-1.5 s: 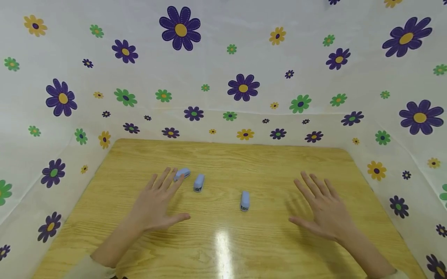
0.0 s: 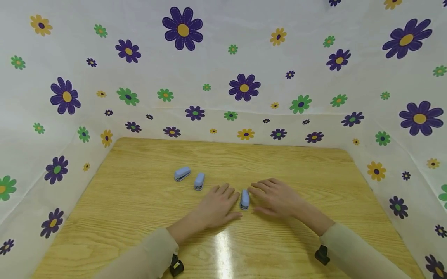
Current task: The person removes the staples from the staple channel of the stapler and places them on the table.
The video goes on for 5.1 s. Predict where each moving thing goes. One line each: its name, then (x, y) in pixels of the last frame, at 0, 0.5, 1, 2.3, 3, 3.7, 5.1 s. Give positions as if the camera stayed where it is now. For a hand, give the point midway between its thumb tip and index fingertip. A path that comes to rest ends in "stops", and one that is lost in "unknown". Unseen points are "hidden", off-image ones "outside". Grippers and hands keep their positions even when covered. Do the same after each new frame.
small light blue stapler: (245, 199) (246, 200) (247, 200) (275, 195) (280, 193) stops
left hand: (241, 202) (244, 203) (245, 201) (268, 195) (274, 192) stops
right hand: (251, 197) (248, 196) (251, 197) (279, 195) (282, 192) (281, 193) (286, 188)

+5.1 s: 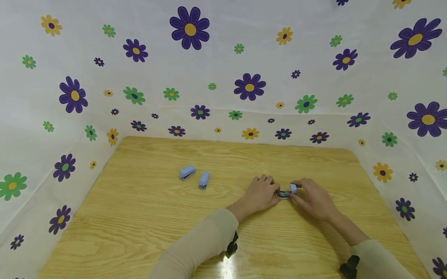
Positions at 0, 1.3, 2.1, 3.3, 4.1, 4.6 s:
right hand: (291, 188) (300, 183) (300, 181) (296, 184) (286, 189) (286, 189)

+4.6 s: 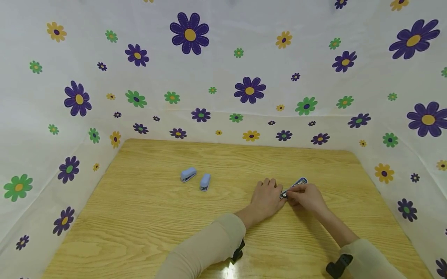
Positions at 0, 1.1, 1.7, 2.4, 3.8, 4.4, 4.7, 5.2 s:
small light blue stapler: (205, 182) (205, 182) (205, 182) (205, 182) (205, 182) (208, 180) (214, 182) (218, 186)
short silver strip of staples: (286, 194) (301, 203) (300, 212) stops
left hand: (283, 193) (283, 193) (282, 194) (276, 194) (206, 183) (209, 183) (213, 184) (218, 188)
right hand: (287, 191) (301, 200) (300, 210) (300, 206) (236, 190) (222, 183) stops

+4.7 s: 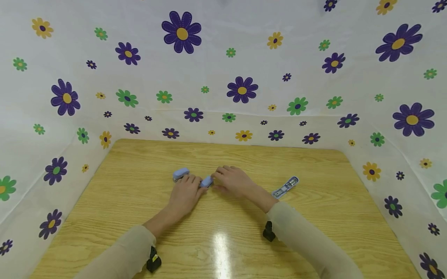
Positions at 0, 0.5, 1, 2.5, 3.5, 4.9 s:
small light blue stapler: (207, 182) (211, 186) (217, 191) (224, 197) (225, 197) (231, 195)
left hand: (206, 184) (211, 188) (216, 191) (221, 200) stops
right hand: (214, 181) (216, 184) (222, 189) (224, 196) (223, 197) (236, 192)

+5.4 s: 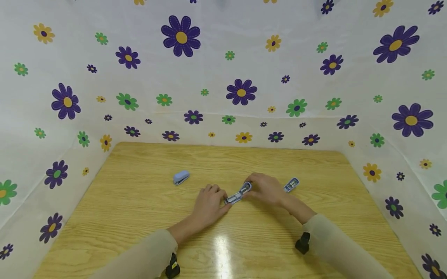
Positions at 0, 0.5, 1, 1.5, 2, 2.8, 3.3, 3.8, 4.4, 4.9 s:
small light blue stapler: (239, 195) (243, 193) stops
short silver strip of staples: hidden hidden hidden hidden (237, 196) (237, 196) (237, 197) (237, 196) (245, 191) (247, 211)
right hand: (244, 190) (251, 188) (253, 185) (259, 181) (248, 193) (241, 192) (240, 193) (240, 193) (248, 191) (249, 206)

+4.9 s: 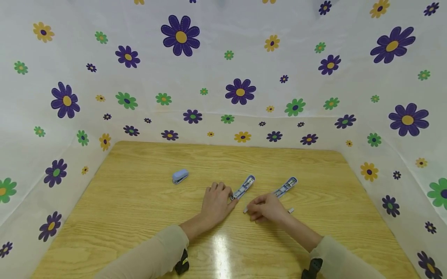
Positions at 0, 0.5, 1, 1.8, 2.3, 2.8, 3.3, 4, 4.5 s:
small light blue stapler: (180, 177) (180, 177) (180, 177) (180, 177) (180, 177) (182, 175) (184, 179) (196, 189) (198, 193)
left hand: (235, 197) (236, 197) (234, 196) (191, 185) (178, 177) (180, 176) (184, 181) (195, 192) (196, 195)
right hand: (248, 205) (246, 209) (245, 205) (211, 188) (197, 176) (193, 175) (195, 177) (201, 187) (202, 191)

